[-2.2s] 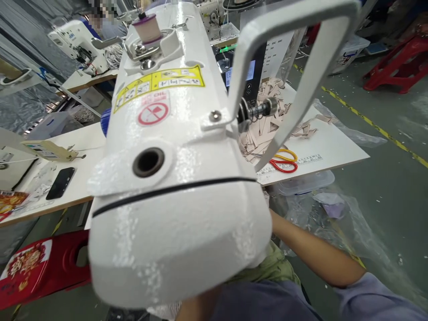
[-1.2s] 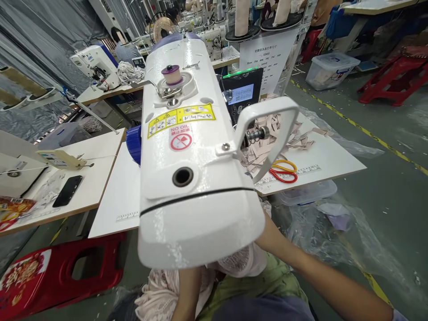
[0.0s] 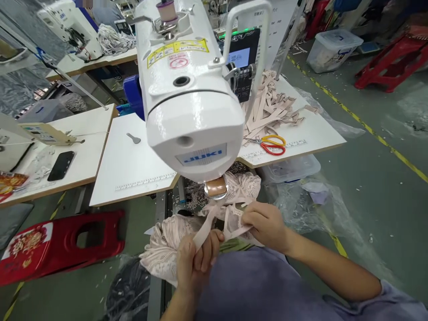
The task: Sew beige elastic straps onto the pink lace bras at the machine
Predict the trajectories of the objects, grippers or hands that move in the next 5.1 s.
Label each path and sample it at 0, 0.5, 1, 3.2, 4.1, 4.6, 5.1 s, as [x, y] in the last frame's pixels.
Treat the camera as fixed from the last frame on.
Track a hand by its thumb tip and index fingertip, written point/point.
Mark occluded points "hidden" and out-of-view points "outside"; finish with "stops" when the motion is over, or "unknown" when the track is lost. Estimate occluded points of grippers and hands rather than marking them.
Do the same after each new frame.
pink lace bra: [229, 220] [213, 233] [217, 215] [213, 205] [209, 212] [210, 211] [214, 209]
left hand: [194, 234]/[197, 268] [127, 209]/[129, 220] [78, 209]/[72, 214] unknown
right hand: [246, 213]/[243, 227] [225, 226]/[233, 230] [250, 204]/[250, 205] [229, 210]/[238, 211] [225, 216]/[224, 218] [228, 216]/[230, 222] [239, 212]/[240, 210]

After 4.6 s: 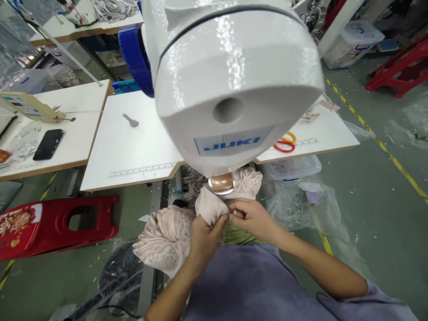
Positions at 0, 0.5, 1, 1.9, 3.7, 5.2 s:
pink lace bra: [211, 207] [217, 206] [224, 209] [213, 201] [225, 200] [239, 199]
left hand: [224, 215]/[225, 217] [228, 213]/[227, 220] [234, 209]/[231, 219] unknown
right hand: [231, 214]/[233, 220] [243, 211]/[246, 209] [240, 211]/[241, 214] [235, 194]/[236, 197] [238, 173]/[227, 174] [227, 151]/[227, 145]

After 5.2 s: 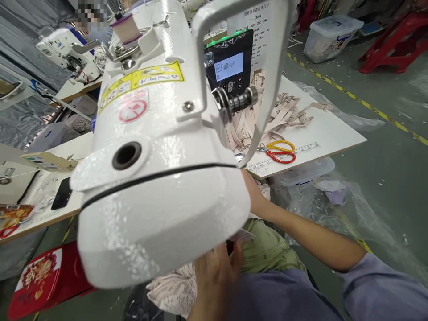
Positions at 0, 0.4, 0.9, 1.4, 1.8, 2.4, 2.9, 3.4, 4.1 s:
pink lace bra: [241, 236] [214, 234] [248, 248] [235, 253] [224, 243] [233, 239] [225, 242] [222, 240] [217, 240]
red and yellow scissors: [278, 152] [278, 152] [278, 152] [278, 152] [278, 152] [278, 152] [292, 212] [256, 255] [250, 261]
left hand: [232, 237]/[218, 215] [232, 240]/[211, 225] unknown
right hand: [221, 182]/[221, 175] [230, 200]/[232, 197] [255, 229]/[249, 235] [230, 237]/[229, 240] [227, 246]/[223, 235] [261, 182]/[257, 181] [289, 214]/[278, 199] [261, 259]/[249, 245] [255, 268]/[242, 247]

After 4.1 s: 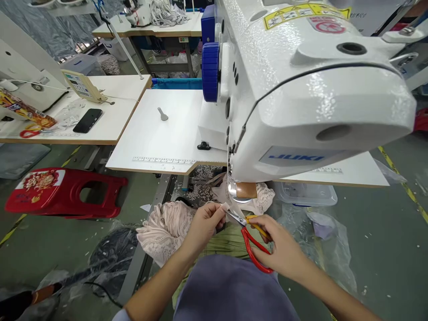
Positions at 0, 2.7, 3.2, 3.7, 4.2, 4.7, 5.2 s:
pink lace bra: [231, 207] [235, 213] [226, 219] [235, 204] [240, 197] [243, 195] [239, 198]
red and yellow scissors: [251, 235] hidden hidden [313, 155] stops
left hand: [230, 206]/[224, 219] [247, 214]/[241, 208] [240, 214]/[236, 191] [237, 210]/[222, 182] [242, 212]/[231, 182] [250, 215]/[242, 184] [250, 228]/[243, 195]

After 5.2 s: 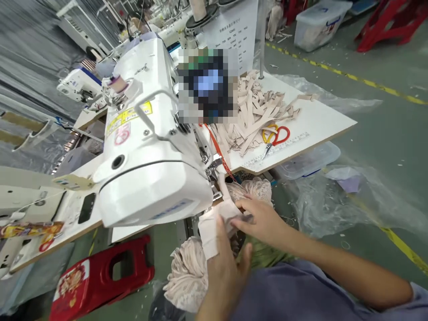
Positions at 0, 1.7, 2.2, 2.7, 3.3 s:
pink lace bra: [221, 218] [236, 207] [242, 205] stops
pink lace bra: hidden [192, 270] [223, 298] [192, 296] outside
left hand: [241, 243]/[215, 218] [188, 269]/[190, 270] [209, 293]/[219, 305] [169, 303]/[176, 298] outside
right hand: [229, 219]/[235, 218] [240, 199]/[238, 195] [231, 306]/[234, 289] [198, 299]/[201, 298] [219, 309]/[227, 297]

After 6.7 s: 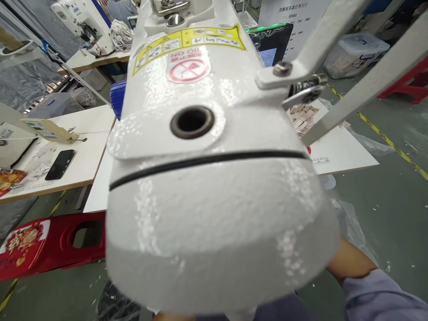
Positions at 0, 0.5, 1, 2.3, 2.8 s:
pink lace bra: [237, 316] [239, 309] [243, 251] [248, 242] hidden
left hand: [224, 223]/[227, 211] [225, 223]/[229, 211] [218, 232]/[221, 221] [245, 239]/[238, 216] [240, 236]/[237, 212]

